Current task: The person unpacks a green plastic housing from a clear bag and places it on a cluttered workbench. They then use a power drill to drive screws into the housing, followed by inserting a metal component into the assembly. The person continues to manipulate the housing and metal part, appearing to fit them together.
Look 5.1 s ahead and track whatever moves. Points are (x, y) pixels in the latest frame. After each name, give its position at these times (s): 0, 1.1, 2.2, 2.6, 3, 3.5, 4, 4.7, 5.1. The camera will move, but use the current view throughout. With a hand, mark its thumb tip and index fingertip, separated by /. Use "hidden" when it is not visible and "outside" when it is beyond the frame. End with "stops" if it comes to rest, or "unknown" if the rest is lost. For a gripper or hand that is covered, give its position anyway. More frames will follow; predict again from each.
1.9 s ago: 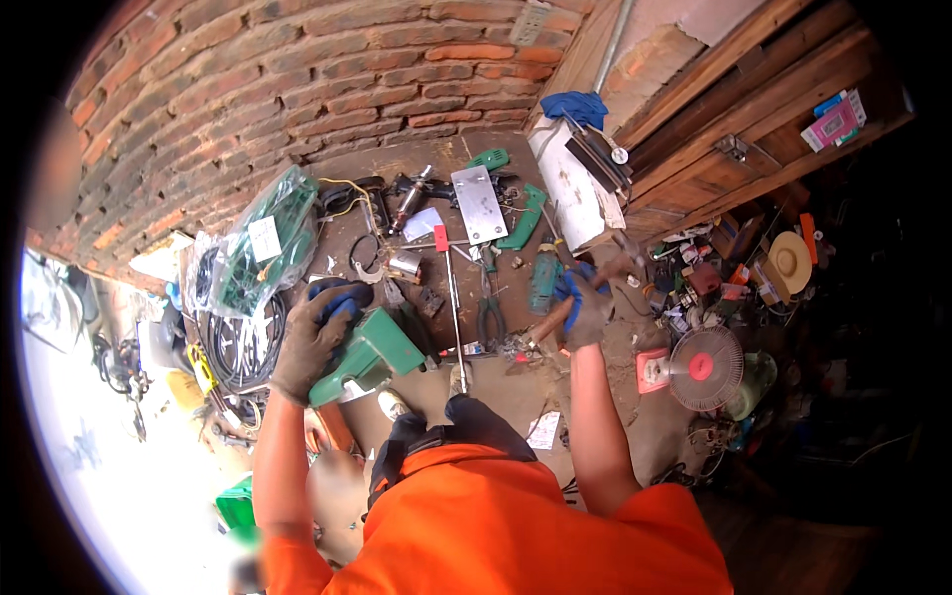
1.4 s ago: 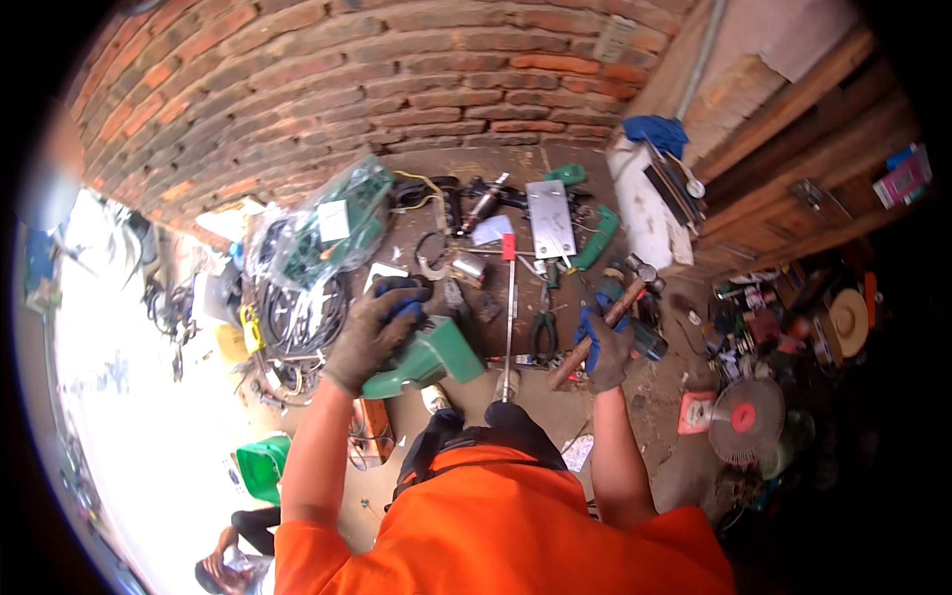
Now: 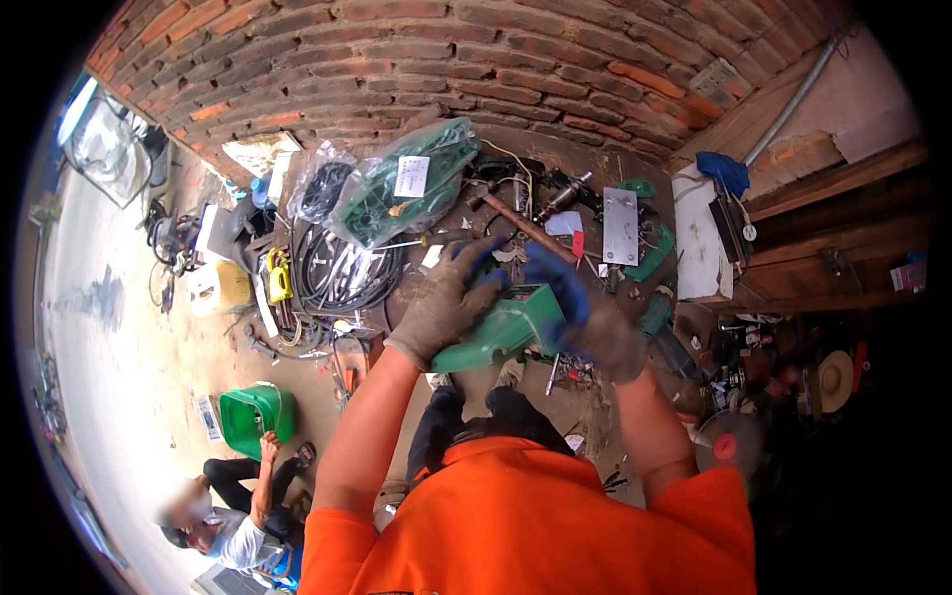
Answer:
worn green plastic housing: (503, 330) (575, 425) (604, 436) (510, 445) (476, 474) (462, 384) (439, 349) stops
left hand: (497, 282)/(494, 239) (491, 276)/(493, 255) (578, 470)/(595, 437) (478, 449)/(474, 433) (463, 471)/(462, 451) (428, 541)/(428, 540) (431, 514)/(429, 510) (367, 213)/(328, 171) (367, 213)/(354, 203)
right hand: (544, 310)/(532, 255) (649, 471)/(649, 405) (689, 444)/(665, 399) (578, 437)/(563, 425) (502, 488)/(509, 471) (464, 392)/(477, 389) (479, 435)/(485, 424) (564, 418)/(563, 419) (566, 452)/(562, 455)

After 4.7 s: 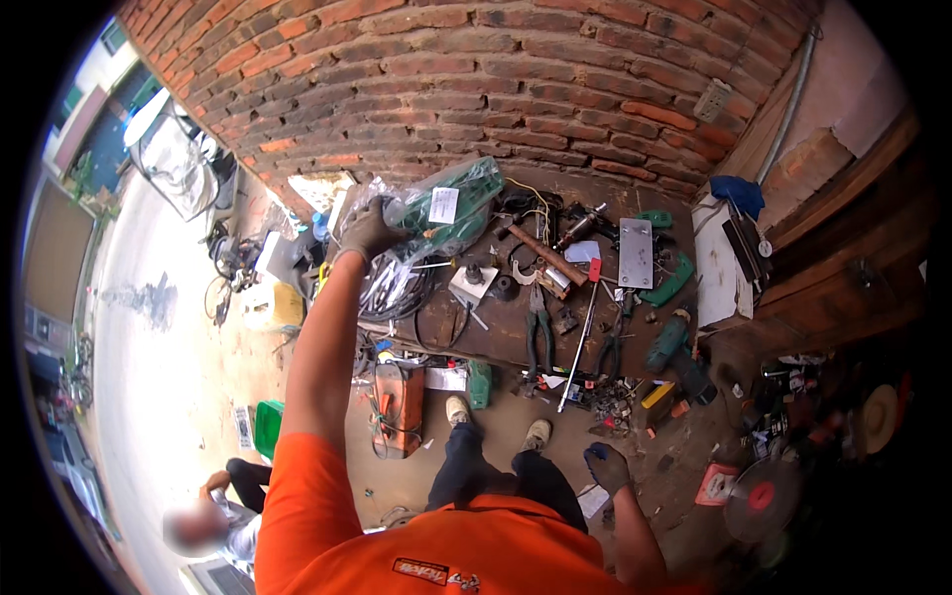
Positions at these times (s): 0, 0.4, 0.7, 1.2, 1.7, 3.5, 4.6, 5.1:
new green plastic housing: (443, 208) (451, 215) (394, 187) (177, 234) (161, 250) (450, 374) (430, 457) (429, 463)
clear plastic bag: (440, 210) (448, 215) (394, 195) (172, 229) (159, 245) (455, 380) (475, 467) (464, 475)
left hand: (410, 237)/(379, 200) (411, 239)/(401, 232) (363, 226)/(368, 233) (147, 292)/(143, 264) (132, 308)/(124, 286) (368, 431)/(351, 412) (380, 452)/(402, 439) (381, 445)/(412, 444)
right hand: (586, 450)/(586, 452) (587, 487)/(583, 490) (585, 462)/(586, 461) (570, 427)/(570, 431) (546, 422)/(547, 417) (510, 429)/(513, 392) (649, 446)/(636, 421) (476, 489)/(476, 471)

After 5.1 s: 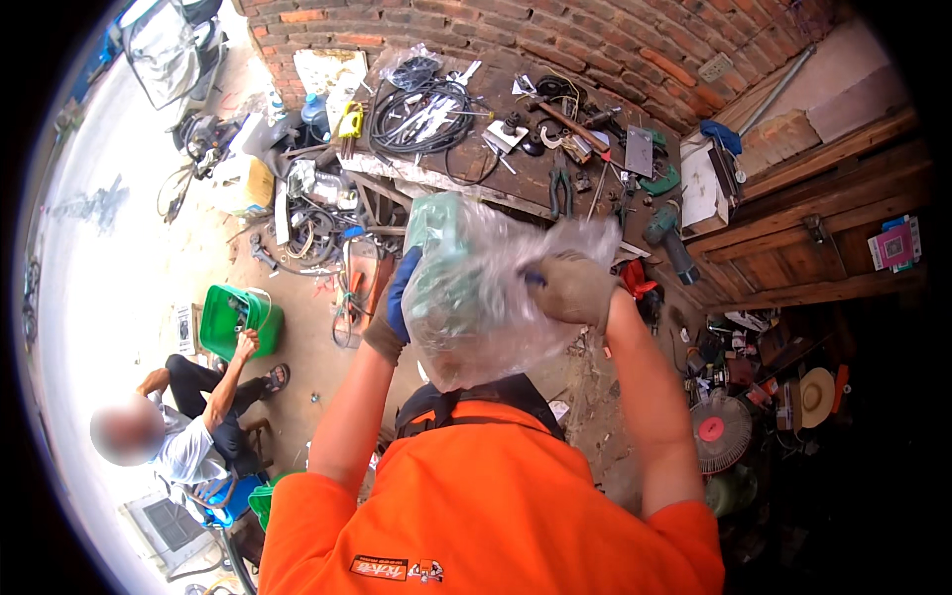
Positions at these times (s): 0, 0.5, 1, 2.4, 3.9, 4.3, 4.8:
new green plastic housing: (454, 283) (460, 264) (499, 254) (590, 185) (453, 111) (489, 128) (567, 180)
clear plastic bag: (498, 290) (509, 277) (518, 261) (546, 216) (295, 175) (288, 131) (392, 275)
left hand: (407, 255)/(445, 252) (433, 244)/(446, 238) (409, 236)/(425, 244) (499, 272)/(499, 250) (294, 192)/(308, 197) (311, 153)/(319, 141) (377, 290)/(374, 291)
right hand: (526, 288)/(520, 275) (510, 300)/(502, 282) (550, 285)/(551, 254) (630, 226)/(624, 194) (486, 101)/(491, 88) (520, 117)/(529, 107) (594, 164)/(606, 157)

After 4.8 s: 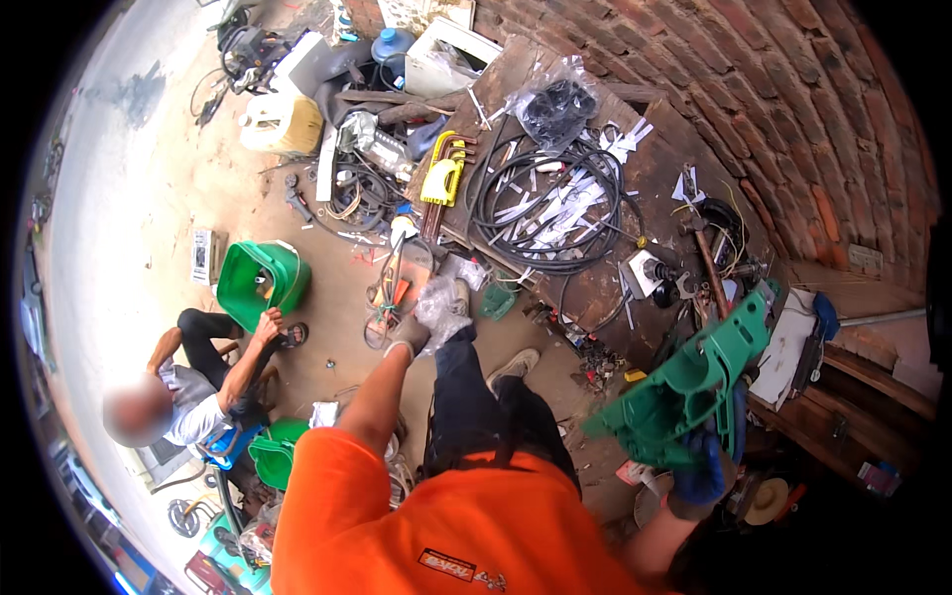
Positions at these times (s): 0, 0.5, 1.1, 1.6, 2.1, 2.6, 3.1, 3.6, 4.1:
new green plastic housing: (681, 394) (675, 440) (671, 444) (638, 437) (529, 327) (521, 258) (530, 199) (566, 212) (566, 212)
clear plastic bag: (443, 305) (484, 321) stops
square metal plate with black spindle: (652, 272) (652, 272) (652, 272) (652, 272) (652, 272) (652, 272) (630, 261) (622, 269) (616, 293)
left hand: (424, 326)/(419, 319) (450, 310)/(435, 303) (627, 504)/(635, 447) (612, 509)/(618, 442) (502, 418)/(493, 337) (493, 330)/(479, 273) (508, 239)/(493, 208) (602, 289)/(588, 267) (599, 290)/(602, 275)
right hand: (713, 442)/(729, 398) (694, 473)/(716, 439) (693, 470)/(692, 459) (665, 464)/(673, 426) (640, 350)/(650, 325) (648, 276)/(665, 274) (608, 289)/(624, 282) (609, 295)/(616, 287) (635, 329)/(642, 311)

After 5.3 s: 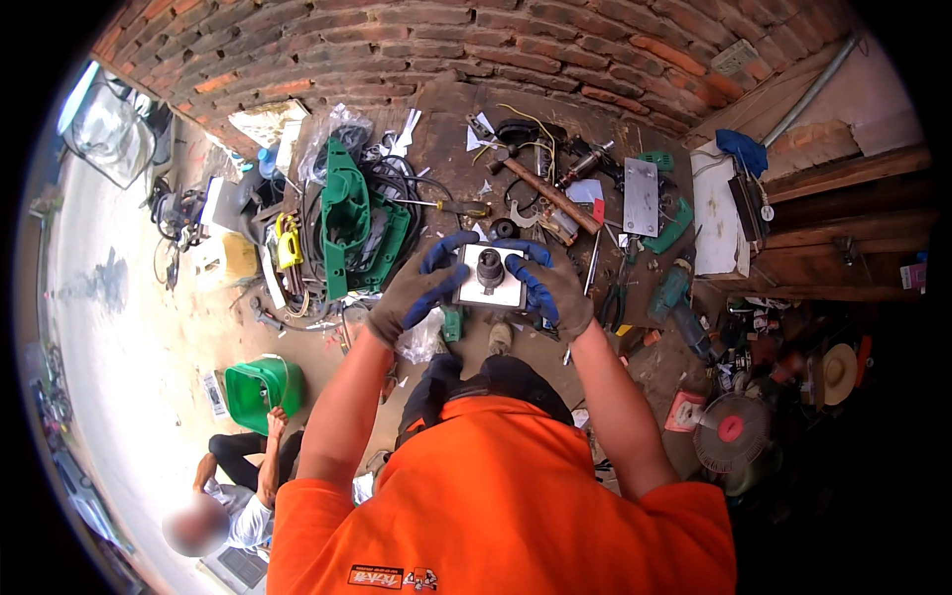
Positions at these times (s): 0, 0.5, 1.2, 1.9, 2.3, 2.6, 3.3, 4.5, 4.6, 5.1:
new green plastic housing: (354, 223) (354, 223) (354, 223) (354, 223) (354, 223) (366, 218) (361, 247) (422, 287) (420, 287) (430, 293)
square metal plate with black spindle: (491, 275) (484, 293) (484, 289) (452, 317) (350, 337) (290, 315) (262, 313) (302, 281) (301, 280) (319, 273)
left hand: (466, 274)/(472, 242) (470, 338)/(472, 261) (455, 327)/(468, 265) (402, 310)/(436, 286) (311, 330)/(365, 310) (266, 329)/(307, 294) (269, 321)/(271, 290) (331, 280)/(278, 233) (338, 285)/(280, 233) (357, 289)/(303, 226)
right hand: (514, 264)/(501, 244) (499, 333)/(492, 255) (504, 294)/(495, 272) (481, 313)/(459, 259) (353, 295)/(346, 272) (381, 205)/(399, 215) (388, 244)/(392, 232) (469, 311)/(463, 301) (469, 317)/(461, 307) (477, 316)/(456, 271)

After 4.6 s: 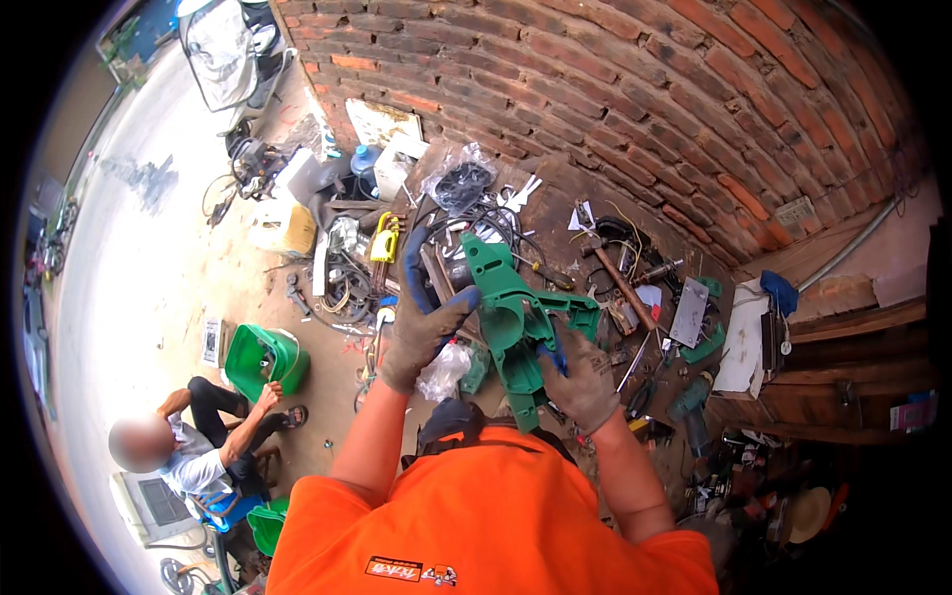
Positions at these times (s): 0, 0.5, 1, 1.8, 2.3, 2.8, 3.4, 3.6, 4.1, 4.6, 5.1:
new green plastic housing: (519, 324) (529, 331) (581, 334) (530, 317) (512, 315) (534, 330) (542, 334) (539, 333) (535, 327) (532, 327) (529, 313)
square metal plate with black spindle: (442, 275) (461, 277) (430, 283) (463, 252) stops
C-shaped metal piece: (596, 300) (596, 300) (596, 300) (596, 300) (596, 300) (596, 300) (599, 292) (600, 290) (606, 325) (594, 334) (586, 347)
left hand: (472, 294)/(428, 228) (489, 303)/(450, 233) (427, 266)/(432, 261) (429, 244)/(417, 229) (508, 371)/(518, 274) (520, 353)/(562, 303) (546, 378)/(587, 321) (548, 371)/(582, 316) (541, 359)/(574, 304) (536, 357)/(570, 302) (565, 366)/(593, 314)
right hand: (548, 362)/(547, 352) (556, 364)/(559, 321) (595, 363)/(598, 350) (524, 365)/(531, 346) (484, 357)/(499, 325) (576, 381)/(569, 372) (590, 285)/(589, 286) (607, 276)/(606, 282) (601, 329)/(610, 335) (591, 353)/(610, 314) (582, 366)/(588, 327)

